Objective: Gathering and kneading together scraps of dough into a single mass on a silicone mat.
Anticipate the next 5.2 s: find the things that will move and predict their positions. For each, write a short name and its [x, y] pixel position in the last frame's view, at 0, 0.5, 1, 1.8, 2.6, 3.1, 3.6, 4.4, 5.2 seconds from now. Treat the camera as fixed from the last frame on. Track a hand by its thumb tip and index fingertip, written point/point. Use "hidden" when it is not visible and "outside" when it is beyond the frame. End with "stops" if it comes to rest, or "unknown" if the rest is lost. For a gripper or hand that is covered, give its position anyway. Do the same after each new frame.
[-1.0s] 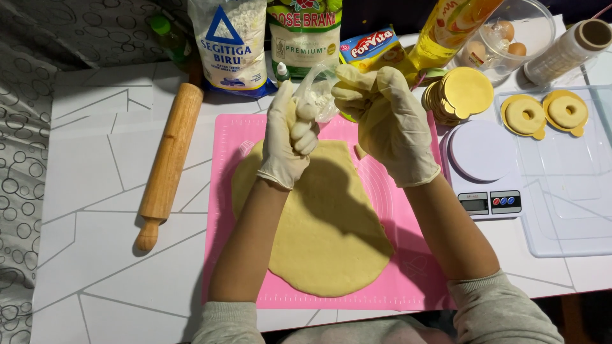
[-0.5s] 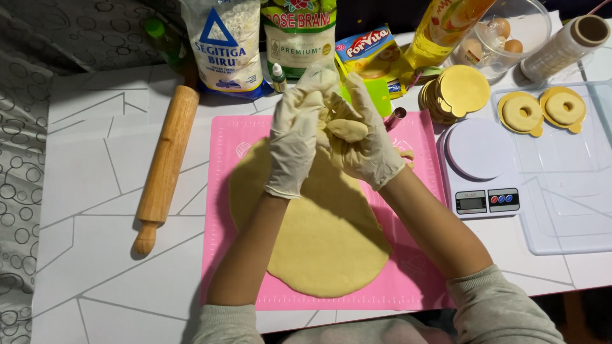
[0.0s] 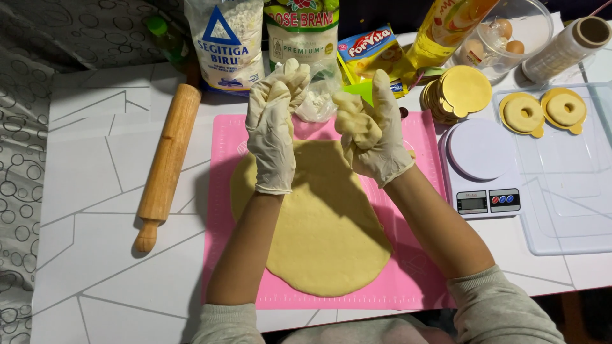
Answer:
small lump of pale yellow dough: [353, 118] [357, 111] [302, 111] [282, 136] [342, 101] [327, 98] [324, 105] [328, 115] [332, 110]
left hand: [289, 89]/[290, 79] [309, 86]/[314, 71] [291, 86]/[304, 79] [259, 82]/[274, 145] [305, 82]/[283, 61] [311, 89]/[312, 77] [318, 91]/[318, 93] [324, 108]/[329, 98] [322, 90]/[333, 69]
right hand: [382, 74]/[339, 94] [404, 77]/[353, 70] [387, 85]/[361, 59] [373, 86]/[340, 73] [338, 96]/[346, 101] [346, 89]/[322, 84] [323, 104]/[321, 101] [311, 142]/[339, 63] [312, 151]/[329, 72]

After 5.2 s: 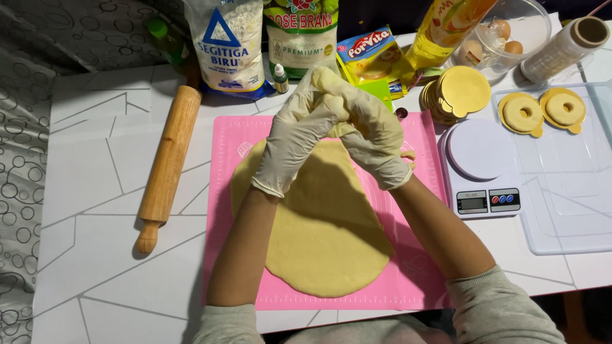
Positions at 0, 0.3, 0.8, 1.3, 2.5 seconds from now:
small lump of pale yellow dough: [333, 109] [323, 114] [330, 108] [329, 108] [365, 113]
left hand: [323, 89]/[334, 68] [309, 94]/[312, 86] [309, 102]/[320, 97] [305, 96]/[323, 91] [269, 74]/[302, 76]
right hand: [313, 149]/[330, 71] [310, 137]/[326, 77] [345, 102]/[324, 72] [304, 132]/[320, 72] [328, 111]/[351, 120]

